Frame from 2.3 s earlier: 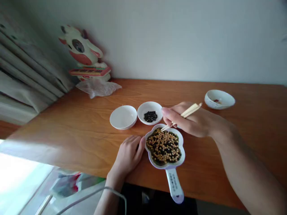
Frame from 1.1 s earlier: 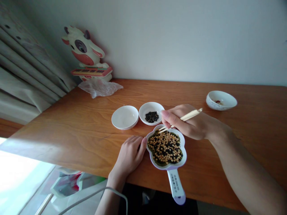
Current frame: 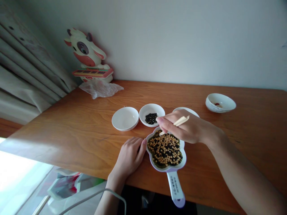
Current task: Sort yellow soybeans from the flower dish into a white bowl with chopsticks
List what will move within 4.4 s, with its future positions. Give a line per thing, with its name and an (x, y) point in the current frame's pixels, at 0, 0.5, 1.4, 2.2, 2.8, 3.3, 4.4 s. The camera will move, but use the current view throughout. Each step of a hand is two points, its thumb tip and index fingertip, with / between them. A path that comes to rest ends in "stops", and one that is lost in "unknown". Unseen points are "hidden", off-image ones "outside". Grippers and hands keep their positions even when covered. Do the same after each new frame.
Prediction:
pair of wooden chopsticks: (174, 126) (181, 122) (175, 127) (209, 93) (214, 90) (173, 111) hidden
right hand: (158, 121)/(172, 134) (164, 116)/(176, 130) (158, 122)/(170, 132) (195, 77)/(194, 107) (199, 76)/(196, 103) (158, 100)/(172, 123) unknown

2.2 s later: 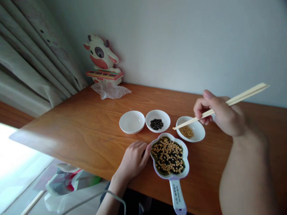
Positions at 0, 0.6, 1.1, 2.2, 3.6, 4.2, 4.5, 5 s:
pair of wooden chopsticks: (217, 109) (222, 106) (182, 121) hidden (173, 117) (168, 120) (170, 119) (166, 121)
right hand: (206, 93)/(202, 120) (209, 93)/(204, 116) (170, 110)/(179, 132) unknown

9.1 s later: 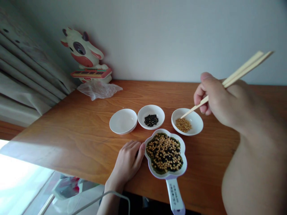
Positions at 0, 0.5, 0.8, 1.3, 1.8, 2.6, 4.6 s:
pair of wooden chopsticks: (222, 87) (212, 92) (187, 106) (158, 122) (157, 121) (155, 122) (167, 119)
right hand: (204, 75)/(197, 104) (191, 80)/(186, 110) unknown

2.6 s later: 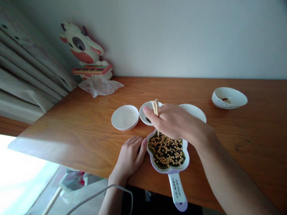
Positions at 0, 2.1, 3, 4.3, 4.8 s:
pair of wooden chopsticks: (157, 118) (169, 115) (168, 113) hidden (233, 84)
right hand: (145, 108)/(157, 126) (159, 113)/(165, 123) (157, 104)/(164, 121) unknown

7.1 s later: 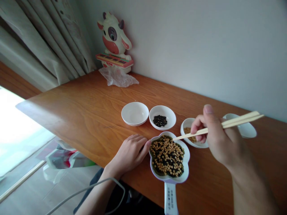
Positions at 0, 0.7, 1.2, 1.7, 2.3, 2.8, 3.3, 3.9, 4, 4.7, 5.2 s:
pair of wooden chopsticks: (214, 127) (200, 145) (196, 142) (235, 141) (262, 135) (255, 139) (216, 137) (203, 138) (202, 138) (199, 137) (200, 135)
flower-shaped dish with handle, holding mixed beans: (169, 158) (169, 158) (169, 158) (169, 158) (169, 157) (173, 155) (177, 154) stops
left hand: (151, 143)/(145, 152) (151, 143)/(145, 152) (151, 143)/(145, 151) (151, 143)/(145, 152) (152, 155)/(144, 158) (153, 147)/(148, 156) (153, 147)/(151, 156) (154, 148)/(150, 157) stops
right hand: (201, 112)/(193, 136) (178, 134)/(190, 148) (177, 130)/(184, 145) (225, 120)/(212, 140) (246, 113)/(225, 133) (224, 119)/(217, 139) (197, 124)/(197, 143) (187, 127)/(193, 143) (186, 127)/(194, 144) (186, 124)/(189, 142) (188, 120)/(186, 139)

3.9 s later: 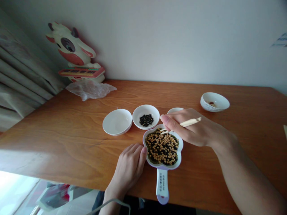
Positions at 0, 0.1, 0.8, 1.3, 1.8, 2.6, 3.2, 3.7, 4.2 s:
pair of wooden chopsticks: (180, 126) (180, 126) (178, 126) (178, 123) (179, 123) (177, 123) (175, 123) (180, 121) (177, 123)
right hand: (163, 120)/(175, 132) (162, 121)/(176, 133) (161, 118)/(172, 133) (162, 114)/(170, 130) (164, 114)/(173, 131) (162, 114)/(170, 130) (160, 115)/(172, 130) (165, 111)/(172, 129) (161, 115)/(170, 130)

